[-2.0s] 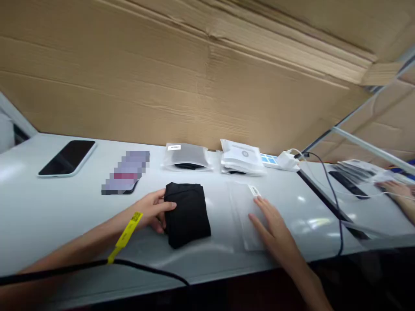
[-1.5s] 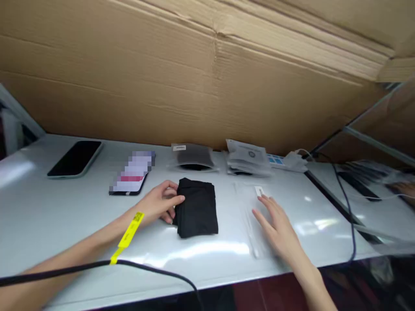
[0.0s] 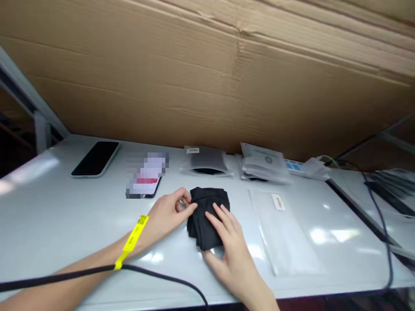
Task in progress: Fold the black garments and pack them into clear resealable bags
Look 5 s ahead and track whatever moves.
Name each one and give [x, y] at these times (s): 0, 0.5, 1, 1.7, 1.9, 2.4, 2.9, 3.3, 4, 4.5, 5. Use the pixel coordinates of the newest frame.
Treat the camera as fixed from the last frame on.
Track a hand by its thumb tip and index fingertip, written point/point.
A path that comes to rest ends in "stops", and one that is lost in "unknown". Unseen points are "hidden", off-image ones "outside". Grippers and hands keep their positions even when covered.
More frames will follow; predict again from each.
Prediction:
black garment: [209, 216] [208, 216] [208, 215] [208, 216] [208, 215] [208, 215] [220, 216] [234, 216] [216, 218] [225, 219] [222, 219]
left hand: [196, 204]/[189, 206] [196, 204]/[189, 207] [196, 203]/[189, 207] [194, 200]/[190, 206] [194, 200]/[190, 206] [195, 200]/[190, 206] [201, 222]/[208, 214] [199, 221]/[203, 220] [191, 212]/[185, 219] [185, 207]/[177, 217] [183, 205]/[175, 216]
right hand: [212, 247]/[204, 214] [212, 245]/[204, 214] [213, 242]/[204, 214] [215, 241]/[205, 214] [214, 241]/[204, 215] [218, 241]/[205, 214] [240, 221]/[240, 202] [266, 235]/[272, 214] [235, 226]/[237, 210] [286, 225]/[286, 215] [272, 218]/[265, 210]

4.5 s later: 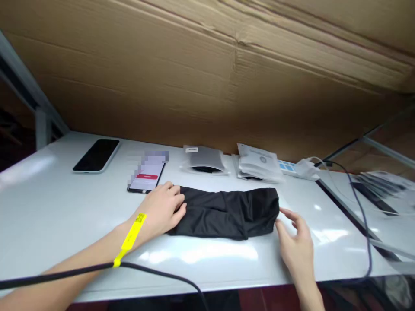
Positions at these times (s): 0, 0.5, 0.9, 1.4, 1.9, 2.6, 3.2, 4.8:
clear resealable bag: [285, 221] [285, 221] [287, 223] [294, 226] [297, 224] [297, 225] [295, 220] [302, 219]
left hand: [185, 202]/[177, 211] [183, 200]/[175, 211] [191, 204]/[187, 206] [193, 212]/[192, 208] [192, 213]/[191, 207] [192, 212]/[192, 206] [192, 212]/[192, 206] [181, 215]/[183, 211]
right hand: [278, 218]/[278, 210] [265, 212]/[259, 206] [279, 220]/[274, 210] [289, 225]/[286, 215] [296, 227]/[296, 218] [301, 224]/[305, 222] [307, 224]/[313, 225] [238, 222]/[232, 206]

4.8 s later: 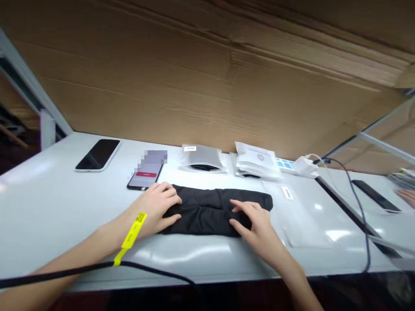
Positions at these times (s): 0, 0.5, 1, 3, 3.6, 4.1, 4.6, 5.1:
black garment: [215, 211] [211, 226] [207, 226] [212, 211] [215, 207] stops
right hand: [234, 218]/[229, 202] [251, 240]/[243, 232] [259, 215]/[256, 216] [250, 230]/[248, 235] [280, 199]/[276, 198] [263, 207]/[268, 195] [264, 207]/[272, 197] [259, 198]/[265, 186]

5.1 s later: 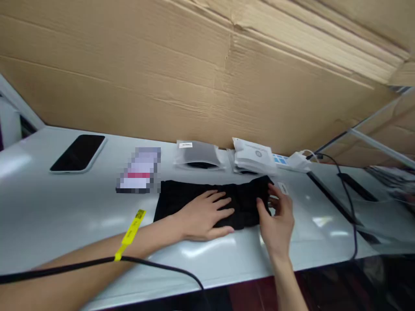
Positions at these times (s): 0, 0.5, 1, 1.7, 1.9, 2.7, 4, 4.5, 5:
black garment: [213, 205] [197, 202] [199, 204] [203, 207] [202, 208] [201, 208] [204, 208] [206, 207] [196, 214]
left hand: [233, 231]/[234, 212] [220, 213]/[220, 214] [221, 209]/[216, 213] [178, 206]/[180, 206] [177, 205]/[179, 204] [180, 208]/[182, 209] [180, 210]/[182, 210] [181, 210]/[183, 210] [183, 218]/[189, 214]
right hand: [260, 197]/[266, 184] [228, 215]/[220, 206] [239, 219]/[235, 223] [227, 216]/[230, 202] [225, 216]/[227, 206] [222, 211]/[226, 198] [240, 199]/[239, 200] [238, 198]/[244, 187] [207, 218]/[206, 199]

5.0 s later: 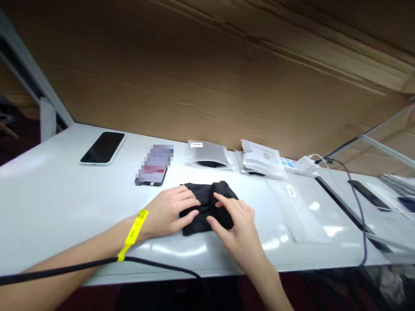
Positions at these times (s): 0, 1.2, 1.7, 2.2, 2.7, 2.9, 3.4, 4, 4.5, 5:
black garment: [209, 207] [221, 205] [222, 202] [227, 202] [218, 202] [212, 201] [212, 202] [211, 202] [217, 202] [217, 200]
left hand: [197, 210]/[202, 208] [194, 205]/[195, 208] [189, 201]/[192, 203] [193, 205]/[202, 198] [195, 216]/[205, 206] [195, 217]/[205, 204] [196, 217]/[205, 206] [195, 216]/[205, 205] [196, 216]/[206, 205] [190, 195]/[191, 198]
right hand: [219, 211]/[218, 194] [263, 201]/[264, 187] [259, 197]/[258, 194] [267, 192]/[272, 192] [241, 188]/[240, 184] [214, 201]/[214, 196] [230, 201]/[230, 191] [221, 194]/[218, 184] [243, 202]/[245, 207] [232, 195]/[234, 192]

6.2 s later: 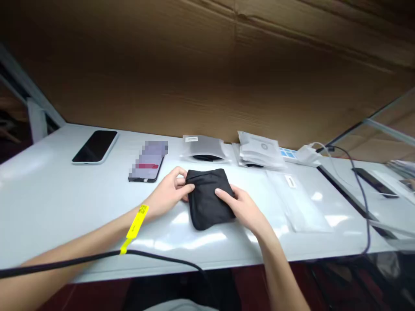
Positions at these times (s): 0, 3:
black garment: [209, 198] [189, 266]
clear resealable bag: [298, 202] [222, 231]
left hand: [200, 185]/[188, 180] [225, 216]/[233, 206]
right hand: [216, 188]/[213, 188] [226, 240]/[221, 253]

